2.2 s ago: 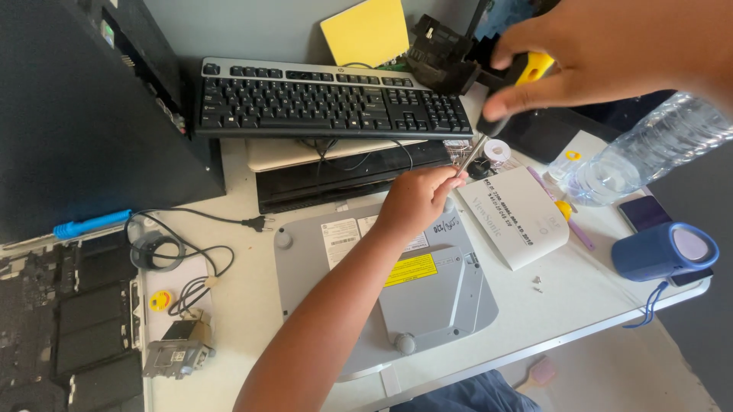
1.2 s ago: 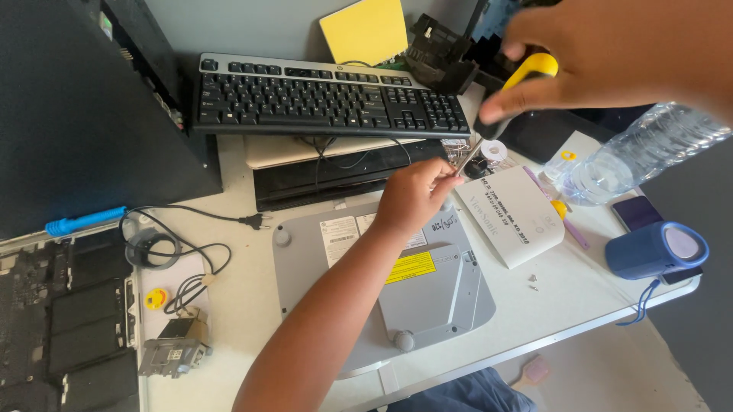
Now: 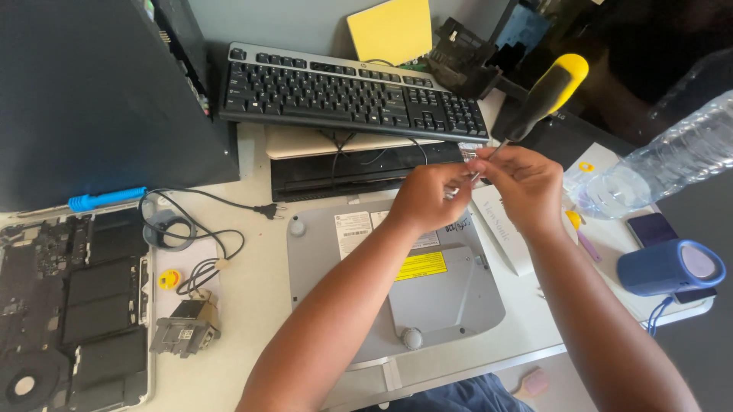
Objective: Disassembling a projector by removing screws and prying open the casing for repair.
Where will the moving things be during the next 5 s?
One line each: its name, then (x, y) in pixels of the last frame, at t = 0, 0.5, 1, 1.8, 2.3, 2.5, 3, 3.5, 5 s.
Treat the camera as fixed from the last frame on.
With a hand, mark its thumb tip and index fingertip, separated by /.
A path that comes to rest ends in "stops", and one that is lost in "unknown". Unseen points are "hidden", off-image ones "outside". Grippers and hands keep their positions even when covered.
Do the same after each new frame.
yellow and black screwdriver: (518, 129) (539, 117) (594, 93) (268, 136) (274, 149) (281, 137) (269, 159) (264, 154) (284, 162)
left hand: (475, 181)/(478, 174) (450, 158)/(472, 156) (481, 187)/(492, 188) (293, 215)/(295, 207) (294, 212)/(297, 205) (289, 213)/(299, 208) (275, 200)/(298, 191) (287, 201)/(309, 200) (294, 201)/(296, 196)
right hand: (474, 164)/(485, 158) (497, 150)/(498, 131) (529, 133)/(529, 112) (265, 188)/(259, 176) (274, 198)/(275, 184) (251, 178)/(265, 35) (226, 146)/(283, 126) (261, 162)/(243, 141) (203, 182)/(241, 73)

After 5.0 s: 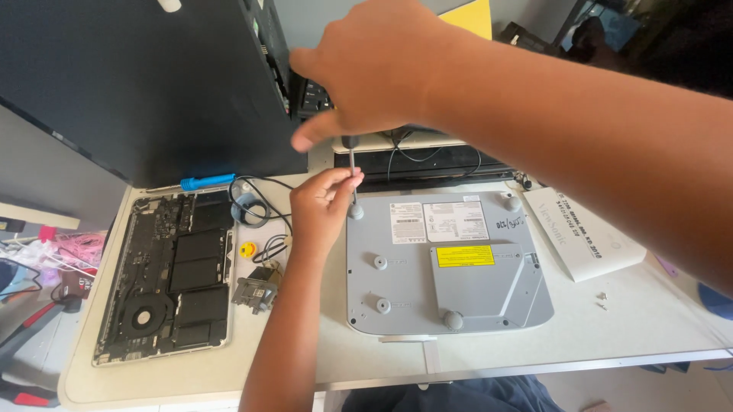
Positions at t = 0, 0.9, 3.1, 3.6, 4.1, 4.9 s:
yellow and black screwdriver: (350, 142) (343, 139) (669, 288) (581, 294) (549, 278) hidden
white and grey projector: (447, 263) (447, 263) (451, 265) (440, 267) (443, 269) (450, 281)
left hand: (356, 180)/(357, 175) (356, 172)/(362, 161) (368, 254)/(351, 221) (356, 259)/(335, 236) (356, 259)/(345, 238) (354, 260)/(350, 242)
right hand: (291, 149)/(323, 68) (357, 110)/(294, 85) (705, 334)/(692, 339) (593, 324)/(630, 322) (570, 303)/(567, 270) (527, 325)/(555, 269)

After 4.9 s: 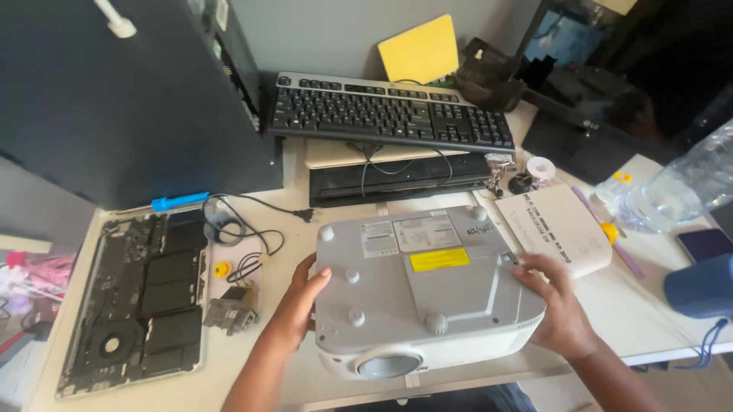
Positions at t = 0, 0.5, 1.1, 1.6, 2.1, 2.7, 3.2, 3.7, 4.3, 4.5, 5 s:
white and grey projector: (424, 286) (417, 283) (419, 215) (401, 196) (401, 198) (411, 337) (407, 323) (408, 303) (409, 296) (409, 294) (398, 285)
left hand: (325, 269)/(324, 252) (339, 318)/(302, 235) (339, 235)/(318, 201) (352, 172)/(331, 190) (342, 205)/(318, 191) (286, 371)/(289, 346) (288, 352)/(294, 333) (303, 339)/(305, 317) (319, 332)/(308, 314) (318, 324)/(308, 310) (314, 317)/(303, 300)
right hand: (498, 327)/(520, 271) (497, 309)/(515, 237) (512, 197)/(514, 153) (463, 142)/(471, 150) (460, 160)/(475, 150) (511, 367)/(528, 317) (518, 273)/(512, 246) (462, 245)/(454, 232) (348, 208)/(337, 222) (333, 218)/(331, 223) (348, 196)/(339, 205)

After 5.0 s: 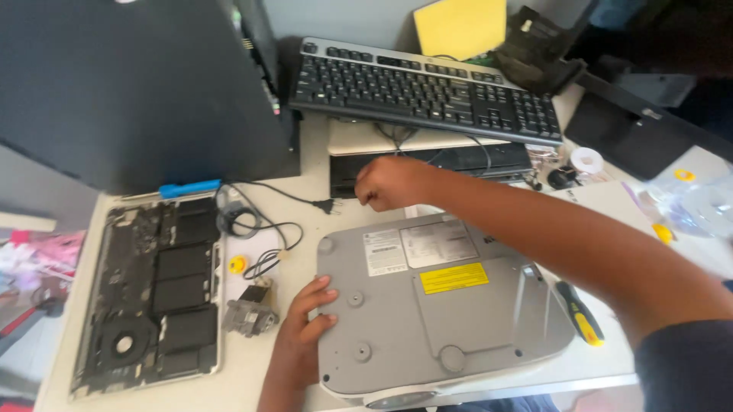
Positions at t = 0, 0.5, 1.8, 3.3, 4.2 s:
white and grey projector: (438, 304) (392, 293) (409, 339) (434, 317) (439, 317)
left hand: (345, 336)/(334, 318) (296, 316)/(299, 313) (294, 381)/(300, 355) (337, 365)/(331, 350) (336, 365)/(334, 351)
right hand: (377, 197)/(366, 206) (654, 299)/(646, 294) (496, 229)/(484, 229) (467, 184)/(488, 196) (439, 189)/(473, 199)

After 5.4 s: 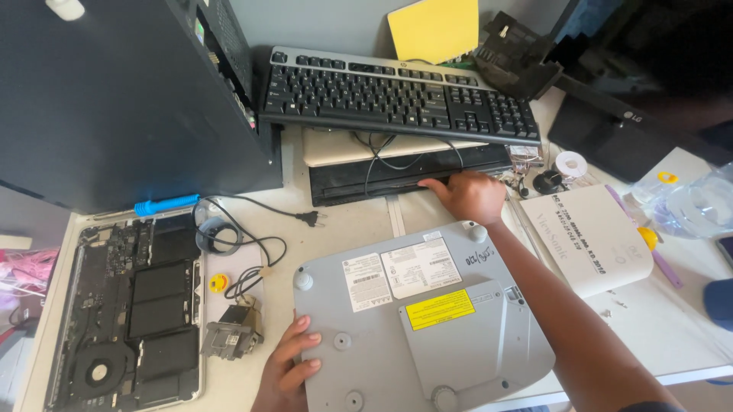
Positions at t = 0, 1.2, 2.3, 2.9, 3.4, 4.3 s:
white and grey projector: (421, 320) (432, 316) (436, 282) stops
left hand: (323, 376)/(315, 365) (350, 367)/(339, 330) (336, 313)/(337, 277) (398, 384)/(343, 366) (402, 380)/(338, 338) (421, 371)/(380, 333)
right hand: (420, 183)/(460, 200) (528, 283)/(506, 222) (520, 273)/(513, 211) (537, 272)/(535, 226) (504, 295)/(499, 249) (502, 298)/(497, 254)

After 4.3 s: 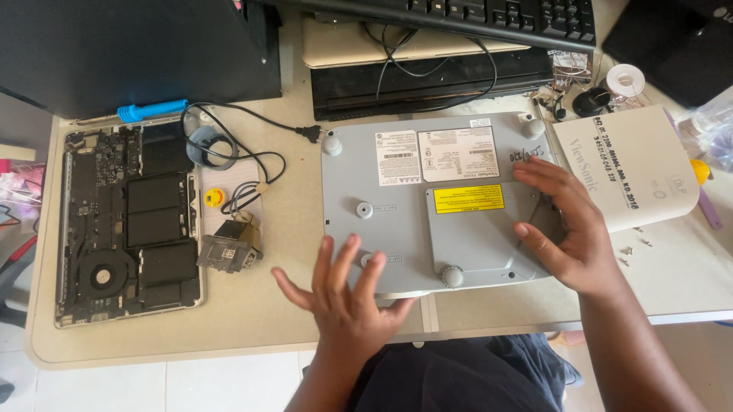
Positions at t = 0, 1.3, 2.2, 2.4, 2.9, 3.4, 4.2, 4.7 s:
white and grey projector: (441, 206) (441, 201) (441, 182) (437, 174) (431, 171) (439, 224) (442, 196) (442, 190)
left hand: (419, 295)/(376, 255) (411, 293)/(413, 291) (397, 275)/(400, 270) (389, 272)/(393, 253) (367, 253)/(309, 201) (413, 318)/(261, 219) (405, 163)/(394, 153) (411, 172)/(380, 173)
right hand: (518, 225)/(519, 176) (543, 216)/(547, 191) (432, 272)/(428, 239) (421, 260)/(422, 220) (574, 210)/(554, 146) (589, 213)/(563, 173) (452, 298)/(463, 125) (428, 253)/(462, 136)

